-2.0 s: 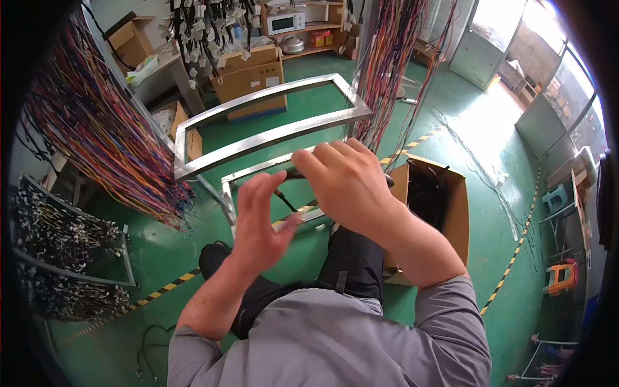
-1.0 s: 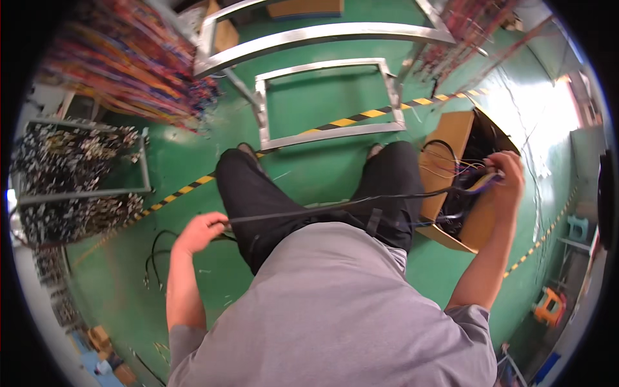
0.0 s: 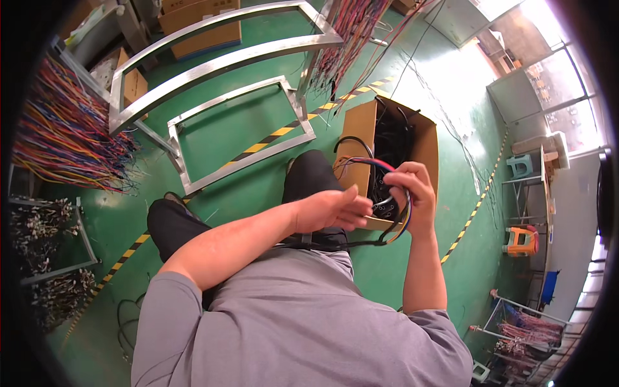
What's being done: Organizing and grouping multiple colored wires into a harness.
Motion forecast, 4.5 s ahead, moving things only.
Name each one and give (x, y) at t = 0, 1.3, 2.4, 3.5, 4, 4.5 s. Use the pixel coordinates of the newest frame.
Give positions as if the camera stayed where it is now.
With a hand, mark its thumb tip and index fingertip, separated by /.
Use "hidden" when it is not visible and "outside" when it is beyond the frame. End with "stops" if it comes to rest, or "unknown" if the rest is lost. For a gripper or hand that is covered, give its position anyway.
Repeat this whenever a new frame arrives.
black-sleeved harness with colored wires: (385, 238) (360, 217) (391, 202) (343, 215) (324, 228) (319, 224)
left hand: (355, 186)/(371, 206) (363, 209)/(357, 179) (344, 214)/(345, 195) (257, 142)/(266, 143) (281, 160)/(292, 169) (258, 162)/(269, 166)
right hand: (390, 187)/(389, 179) (362, 177)/(355, 181) (464, 120)/(451, 118) (414, 250)/(409, 259) (318, 169)/(314, 166) (373, 187)/(366, 193)

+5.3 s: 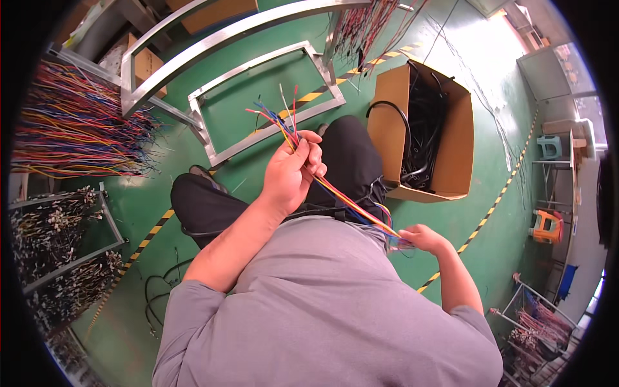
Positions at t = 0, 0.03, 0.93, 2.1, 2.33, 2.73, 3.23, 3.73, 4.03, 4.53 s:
black-sleeved harness with colored wires: (363, 213) (364, 216) (344, 216) (341, 187) (343, 189) (341, 189) (329, 185) (323, 184) (317, 183) (300, 180)
left hand: (301, 137)/(314, 138) (303, 138)/(316, 139) (318, 166)/(334, 171) (271, 146)/(277, 141) (262, 148)/(267, 144) (257, 148)/(263, 144) (253, 151)/(254, 145) (260, 157)/(256, 148) stops
right hand: (401, 231)/(405, 239) (398, 233)/(404, 236) (322, 126)/(323, 133) (371, 167)/(368, 160) (390, 188)/(390, 185) (381, 204)/(383, 198) (367, 189)/(369, 184) (362, 188)/(358, 184) (351, 191)/(347, 187) (312, 172)/(309, 168)

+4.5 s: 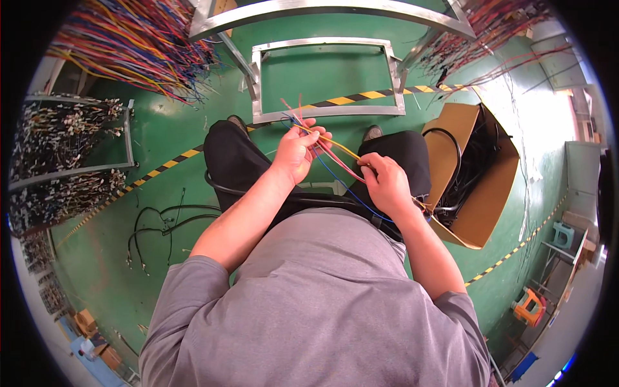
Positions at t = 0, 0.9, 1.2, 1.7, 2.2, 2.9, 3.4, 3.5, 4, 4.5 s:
black-sleeved harness with colored wires: (348, 172) (341, 198) (324, 191) (366, 187) (373, 193) (370, 194) (362, 193) (361, 193) (367, 200) (357, 204)
left hand: (315, 131)/(314, 121) (286, 123)/(297, 121) (267, 98)/(280, 97) (327, 139)/(338, 146) (353, 151)/(357, 153) (355, 163)/(345, 164) (346, 171)/(349, 164) (346, 173)/(352, 161) (350, 189)/(356, 179) (338, 147)/(341, 137)
right hand: (365, 169)/(363, 164) (337, 177)/(327, 171) (339, 193)/(332, 191) (363, 131)/(349, 121) (387, 133)/(377, 130) (375, 163)/(376, 154) (375, 167)/(376, 163) (375, 171)/(378, 165) (362, 178)/(360, 184) (364, 162)/(361, 168)

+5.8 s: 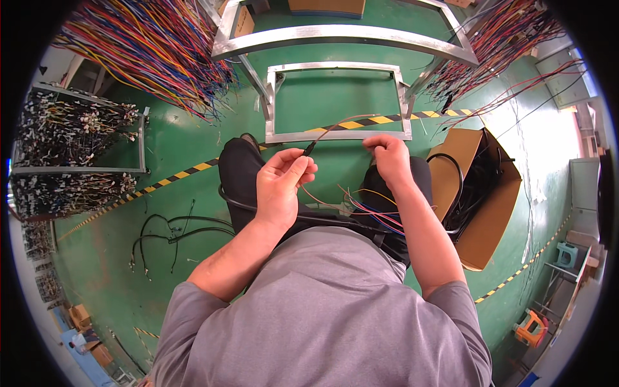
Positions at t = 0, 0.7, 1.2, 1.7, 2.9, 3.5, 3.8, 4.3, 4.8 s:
black-sleeved harness with colored wires: (368, 213) (387, 215) (408, 229) (404, 224) (359, 218) (370, 213) (370, 212) (370, 211) (364, 214)
black sleeve tube: (455, 163) (455, 163) (464, 167) (447, 164) (307, 131) (296, 145) (299, 148) (304, 152) (282, 136)
left hand: (300, 159)/(301, 152) (320, 158)/(320, 151) (367, 227)/(382, 210) (372, 203)/(377, 193) (342, 163)/(343, 160) (327, 178)/(326, 172) unknown
right hand: (373, 145)/(366, 147) (357, 154)/(368, 115) (462, 176)/(462, 173) (446, 179)/(451, 174) (348, 176)/(343, 170) (365, 132)/(360, 120) (376, 133)/(376, 124) (388, 140)/(386, 125) (368, 173)/(360, 167)

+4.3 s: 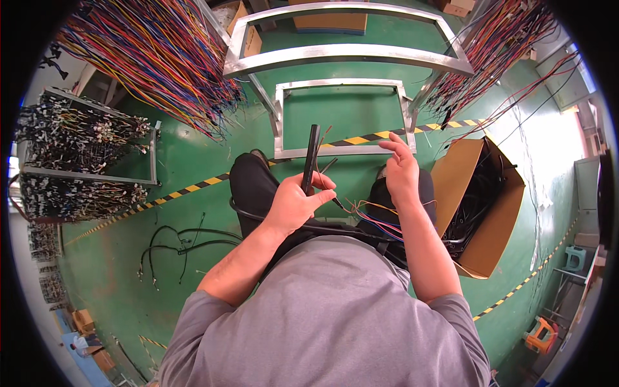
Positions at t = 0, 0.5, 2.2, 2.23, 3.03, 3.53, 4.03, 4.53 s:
black-sleeved harness with colored wires: (372, 221) (366, 223) (370, 225) (371, 225) (355, 233) stops
black sleeve tube: (309, 166) (288, 151) (288, 175) (291, 176) (334, 195) (336, 201) (333, 200) (328, 195)
left hand: (333, 194)/(331, 189) (294, 159)/(294, 147) (286, 173)/(293, 165) (289, 176)/(295, 167) (326, 199)/(331, 186) (328, 203)/(335, 191) (324, 204)/(330, 192) (320, 201)/(327, 188)
right hand: (389, 153)/(387, 139) (370, 184)/(362, 179) (385, 213)/(379, 212) (384, 212)/(378, 209) (353, 206)/(353, 192) (353, 208)/(357, 203) (360, 208)/(360, 206) (361, 203)/(364, 202)

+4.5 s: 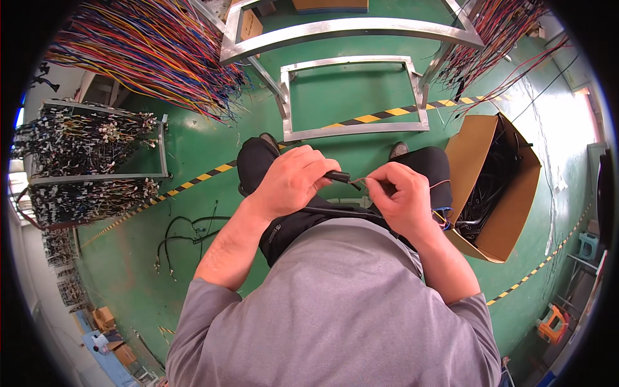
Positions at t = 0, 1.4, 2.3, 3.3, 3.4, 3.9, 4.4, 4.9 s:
black-sleeved harness with colored wires: (368, 213) (438, 218) (434, 214) (380, 205) (379, 206) (380, 217) (381, 213) (398, 209)
black sleeve tube: (336, 176) (333, 182) (338, 187) (338, 179) (343, 182) (348, 182) (349, 177) (346, 172)
right hand: (372, 183)/(375, 182) (362, 191)/(363, 188) (358, 195)/(362, 187) (376, 185)/(378, 181) (372, 185)/(375, 182) (370, 187)/(371, 182) (376, 185)/(376, 174) (404, 193)/(404, 187)

